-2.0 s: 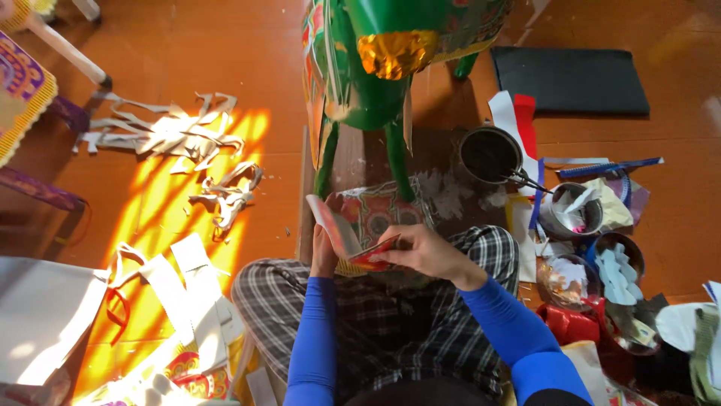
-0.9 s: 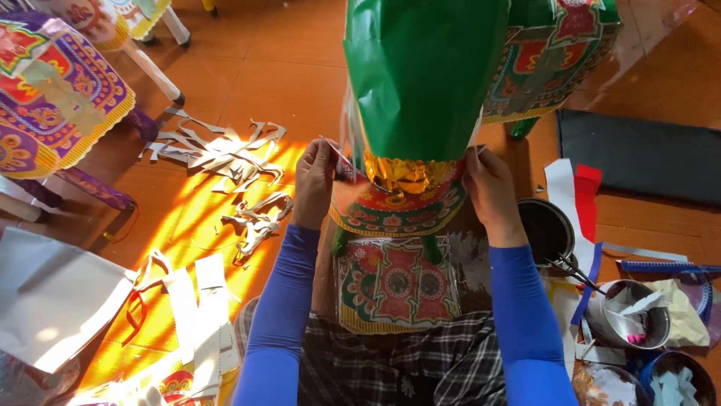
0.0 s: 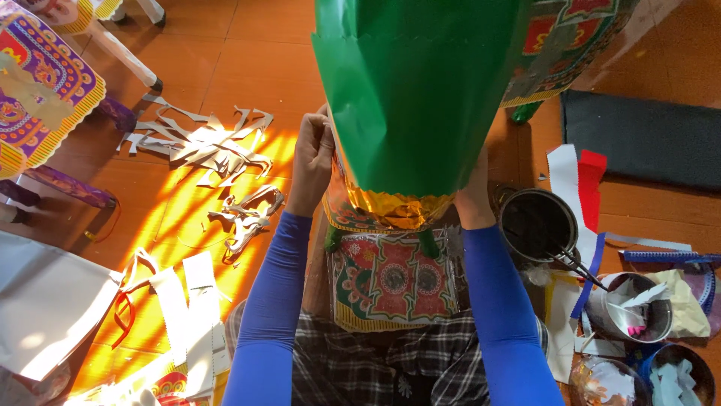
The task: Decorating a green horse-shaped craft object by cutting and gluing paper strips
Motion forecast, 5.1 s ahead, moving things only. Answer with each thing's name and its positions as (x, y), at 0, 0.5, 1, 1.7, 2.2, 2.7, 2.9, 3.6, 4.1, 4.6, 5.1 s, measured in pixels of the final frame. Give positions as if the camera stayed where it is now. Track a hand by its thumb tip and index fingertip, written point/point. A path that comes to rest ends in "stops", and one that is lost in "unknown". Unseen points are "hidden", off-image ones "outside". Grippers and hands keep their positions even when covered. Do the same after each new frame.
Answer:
green paper horse: (406, 118) (406, 118) (406, 118) (406, 118) (406, 118) (378, 158) (372, 151) (391, 147) stops
red and green floral paper panel: (377, 220) (343, 211) (360, 211) (383, 211) (383, 211) (377, 231) (382, 225) (383, 205) stops
plastic packet of printed paper decorations: (394, 279) (394, 279) (394, 279) (394, 279) (394, 279) (394, 279) (394, 279) (394, 279) (399, 274) (408, 282) (390, 318)
left hand: (328, 130)/(330, 135) (335, 115)/(334, 117) (341, 117)/(333, 109) (364, 152)/(354, 136) (328, 192)/(320, 179) (324, 203)/(327, 182) (325, 208)/(346, 213) (336, 291)/(335, 287) (358, 282)/(329, 274) (351, 285)/(366, 279) (351, 285)/(355, 275)
right hand: (438, 137)/(435, 134) (407, 127)/(408, 127) (429, 113)/(433, 116) (428, 149)/(448, 122) (468, 188)/(467, 184) (423, 238)/(436, 194) (428, 254)/(441, 224) (423, 244)/(424, 222) (407, 316)/(406, 303) (397, 294)/(396, 280) (371, 342)/(373, 334)

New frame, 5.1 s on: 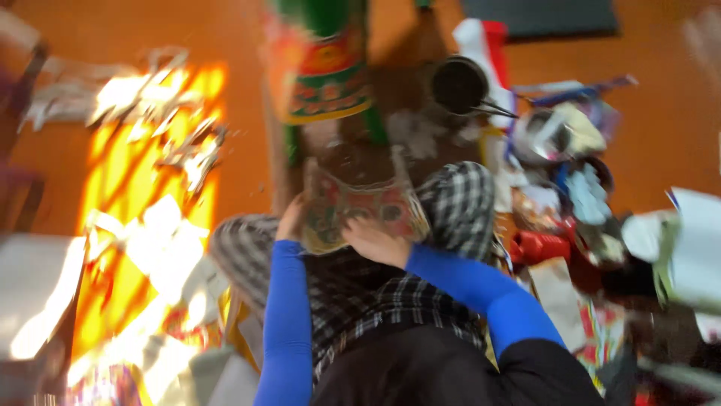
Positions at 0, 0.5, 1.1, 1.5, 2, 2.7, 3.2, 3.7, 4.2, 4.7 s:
green paper horse: (321, 45) (321, 45) (321, 45) (321, 45) (343, 30) (321, 46) (386, 68) (381, 73) (381, 78) (383, 82)
plastic packet of printed paper decorations: (360, 209) (281, 249) outside (99, 392) stops
left hand: (318, 197)/(320, 190) (251, 254)/(242, 227) outside (167, 309)/(143, 309) (314, 173)/(288, 151) (293, 174)/(271, 153) (327, 201)/(327, 181) (334, 202)/(321, 184) (326, 192)/(313, 185) (339, 185)/(339, 180)
right hand: (347, 236)/(348, 231) (402, 211)/(381, 199) (390, 192)/(383, 191) (389, 171)/(395, 159) (371, 152)/(384, 113) (350, 185)/(360, 166) (327, 190)/(337, 174) (352, 224)/(351, 217) (367, 198)/(363, 199) (449, 160)/(456, 151)

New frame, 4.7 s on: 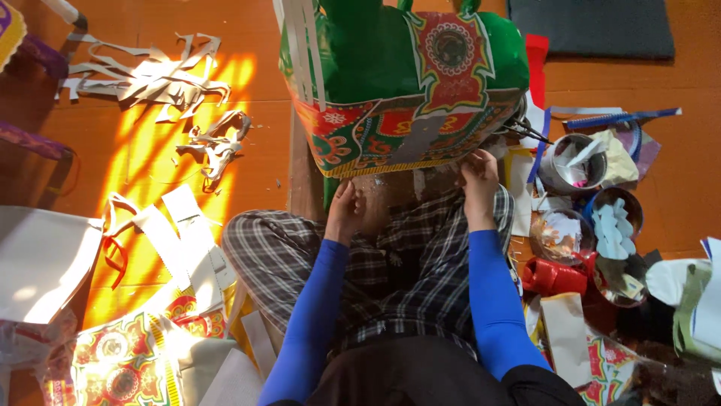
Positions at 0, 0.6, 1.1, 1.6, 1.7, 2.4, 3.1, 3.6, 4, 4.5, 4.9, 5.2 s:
green paper horse: (400, 79) (400, 81) (397, 79) (380, 79) (371, 77) (374, 79) (346, 83) (330, 113) (365, 102) (337, 80) (337, 80) (344, 92)
thin dark glue brush: (532, 134) (532, 134) (532, 134) (532, 134) (532, 134) (532, 134) (532, 134) (532, 134) (532, 134) (520, 138) stops
left hand: (352, 182)/(352, 176) (347, 182)/(343, 188) (351, 188)/(349, 189) (281, 184)/(284, 180) (277, 181)/(281, 176) (315, 195)/(318, 170) (306, 201)/(301, 167) (253, 183)/(231, 135) (319, 60)/outside (246, 194)/(205, 120) (298, 229)/(269, 133) (318, 214)/(282, 95)
right hand: (465, 161)/(473, 152) (460, 161)/(472, 150) (462, 166)/(468, 159) (305, 201)/(319, 180) (304, 194)/(319, 182) (384, 191)/(399, 163) (391, 207)/(406, 191) (391, 210)/(393, 201) (393, 209)/(393, 198) (484, 140)/(484, 137) (489, 152)/(489, 144) (465, 147)/(464, 142)

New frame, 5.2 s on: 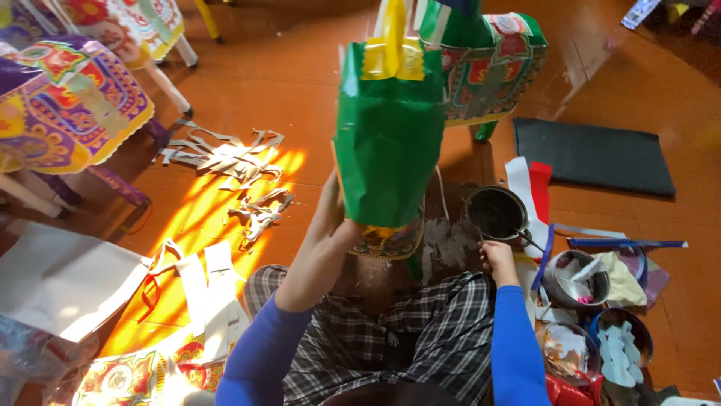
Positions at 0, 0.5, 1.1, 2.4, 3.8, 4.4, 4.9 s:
green paper horse: (385, 164) (403, 151) (401, 148) (401, 156) (322, 194) (370, 183) (400, 153)
thin dark glue brush: (530, 239) (528, 195) (496, 158) (486, 96) (515, 217) (534, 186) (579, 114)
left hand: (360, 221)/(345, 157) (391, 199)/(365, 150) (393, 194)/(368, 146) (404, 196)/(402, 152) (327, 288)/(343, 267) (338, 281)/(354, 252) (375, 218)/(380, 169)
right hand: (482, 243)/(481, 239) (521, 204)/(522, 192) (501, 180)/(507, 176) (560, 103)/(580, 126) (520, 225)/(515, 220) (463, 263)/(458, 266) (610, 160)/(614, 136)

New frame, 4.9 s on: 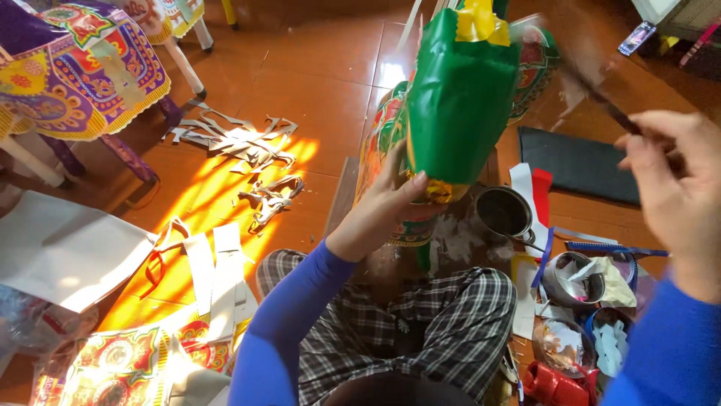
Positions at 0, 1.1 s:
thin dark glue brush: (603, 101) (564, 128)
right hand: (626, 142)/(632, 120) (597, 181)/(595, 166)

